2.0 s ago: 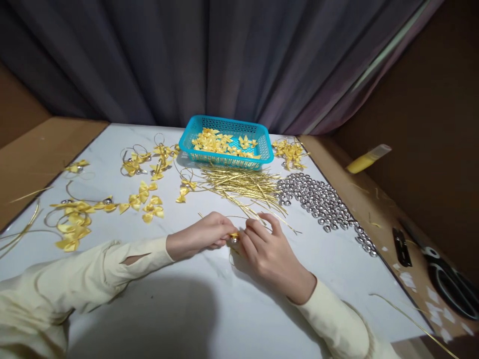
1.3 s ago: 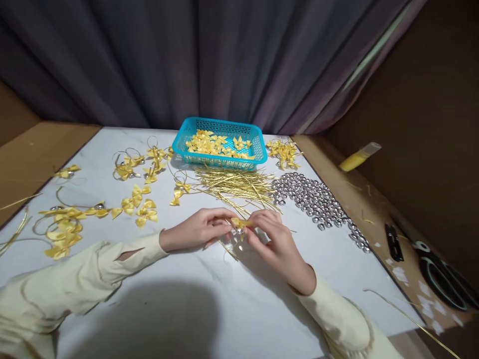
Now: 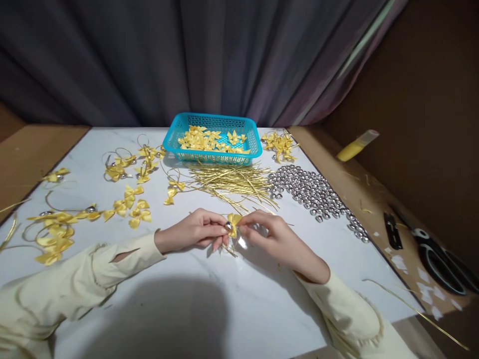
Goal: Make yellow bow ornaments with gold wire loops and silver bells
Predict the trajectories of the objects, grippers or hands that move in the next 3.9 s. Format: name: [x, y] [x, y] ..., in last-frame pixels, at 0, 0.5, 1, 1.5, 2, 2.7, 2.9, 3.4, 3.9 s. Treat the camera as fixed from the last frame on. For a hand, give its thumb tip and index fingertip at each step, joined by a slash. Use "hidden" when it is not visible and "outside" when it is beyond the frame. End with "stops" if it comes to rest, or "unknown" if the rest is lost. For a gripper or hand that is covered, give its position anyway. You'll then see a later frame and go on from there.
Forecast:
yellow bow with silver bell and gold wire: [233, 225] [233, 225] [234, 225] [235, 223] [229, 222] [232, 241] [230, 227] stops
left hand: [232, 230]/[230, 243] [234, 229]/[229, 243] [234, 231]/[229, 244] [233, 228]/[229, 243] [232, 228]/[234, 221] [236, 239]/[228, 243] [234, 222]/[227, 230] stops
right hand: [244, 227]/[236, 232] [241, 232]/[235, 235] [240, 230]/[238, 241] [241, 228]/[238, 237] [239, 227]/[234, 228] [252, 214]/[246, 212] [251, 218]/[246, 219] [242, 229]/[236, 233] [243, 229]/[243, 234]

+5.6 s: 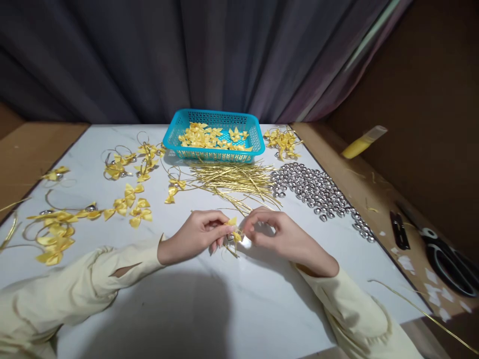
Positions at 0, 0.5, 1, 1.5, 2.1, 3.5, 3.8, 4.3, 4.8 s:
yellow bow with silver bell and gold wire: [233, 232] [234, 232] [233, 233] [231, 229] [229, 223] [231, 234] stops
right hand: [250, 233]/[244, 239] [247, 232]/[240, 238] [246, 234]/[243, 240] [279, 226]/[292, 228] [287, 209]/[267, 194] [238, 229]/[243, 183] [238, 229]/[245, 184] [240, 229]/[248, 183] [240, 229]/[252, 183]

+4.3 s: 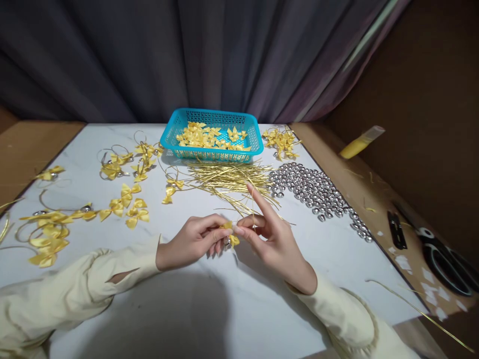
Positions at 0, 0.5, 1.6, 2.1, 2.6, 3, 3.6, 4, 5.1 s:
yellow bow with silver bell and gold wire: [231, 235] [230, 234] [228, 230] [230, 235] [233, 221] [236, 219] [232, 239] [234, 240] [230, 239]
left hand: [230, 229]/[231, 236] [230, 227]/[229, 237] [228, 223]/[224, 233] [231, 227]/[228, 237] [237, 230]/[237, 231] [232, 217]/[229, 234] [233, 223]/[225, 243] [233, 233]/[227, 245] [228, 227]/[220, 247]
right hand: [238, 230]/[246, 183] [238, 230]/[250, 183] [246, 233]/[243, 188] [246, 241]/[239, 250] [243, 227]/[238, 235] [244, 230]/[239, 232] [240, 239]/[236, 248] [237, 240]/[234, 248] [232, 239]/[235, 247]

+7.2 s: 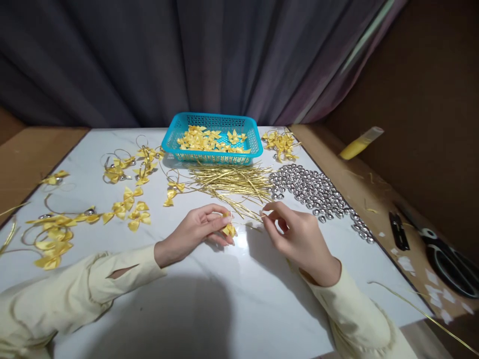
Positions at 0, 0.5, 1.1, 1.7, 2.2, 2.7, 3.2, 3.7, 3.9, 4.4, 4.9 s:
yellow bow with silver bell and gold wire: [228, 228] [229, 232] [222, 239] [219, 235] [223, 243] [226, 249] [227, 248] [225, 241] [225, 242] [227, 240] [226, 231]
left hand: [232, 219]/[231, 217] [232, 224]/[234, 225] [228, 227]/[231, 236] [225, 219]/[226, 232] [230, 239]/[234, 233] [236, 248]/[232, 235] [236, 247]/[240, 221] [233, 234]/[241, 217] [235, 239]/[238, 221] [228, 230]/[231, 239] [232, 238]/[229, 230]
right hand: [267, 217]/[264, 216] [264, 208]/[260, 207] [254, 218]/[258, 222] [279, 200]/[279, 206] [241, 238]/[243, 253] [229, 229]/[237, 254] [230, 231]/[245, 253] [230, 263]/[231, 254] [226, 266]/[227, 261] [236, 249]/[250, 254] [239, 236]/[247, 245]

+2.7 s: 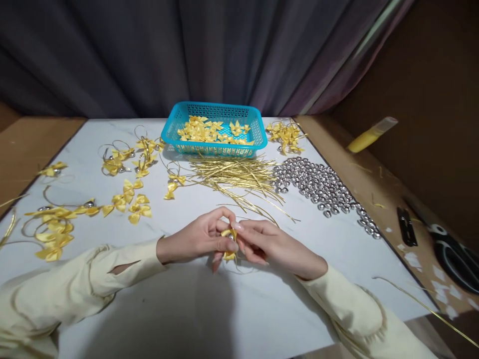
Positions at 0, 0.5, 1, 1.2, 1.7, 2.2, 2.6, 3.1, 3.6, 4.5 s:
yellow bow with silver bell and gold wire: [229, 243] [230, 243] [228, 235] [228, 236] [230, 234] [229, 225] [229, 227] [230, 232] [227, 226] [231, 237]
left hand: [240, 243]/[235, 229] [240, 242]/[243, 215] [237, 228]/[245, 210] [239, 234]/[242, 215] [232, 224]/[235, 233] [235, 233]/[232, 224] [237, 231]/[237, 232] [236, 234]/[234, 236] [234, 236]/[230, 220] [239, 243]/[238, 222]
right hand: [233, 223]/[241, 249] [234, 226]/[250, 248] [234, 258]/[235, 249] [230, 261]/[230, 256] [240, 245]/[254, 249] [243, 230]/[251, 240] [244, 220]/[252, 231] [244, 227]/[250, 239] [243, 228]/[251, 244] [235, 216]/[239, 241]

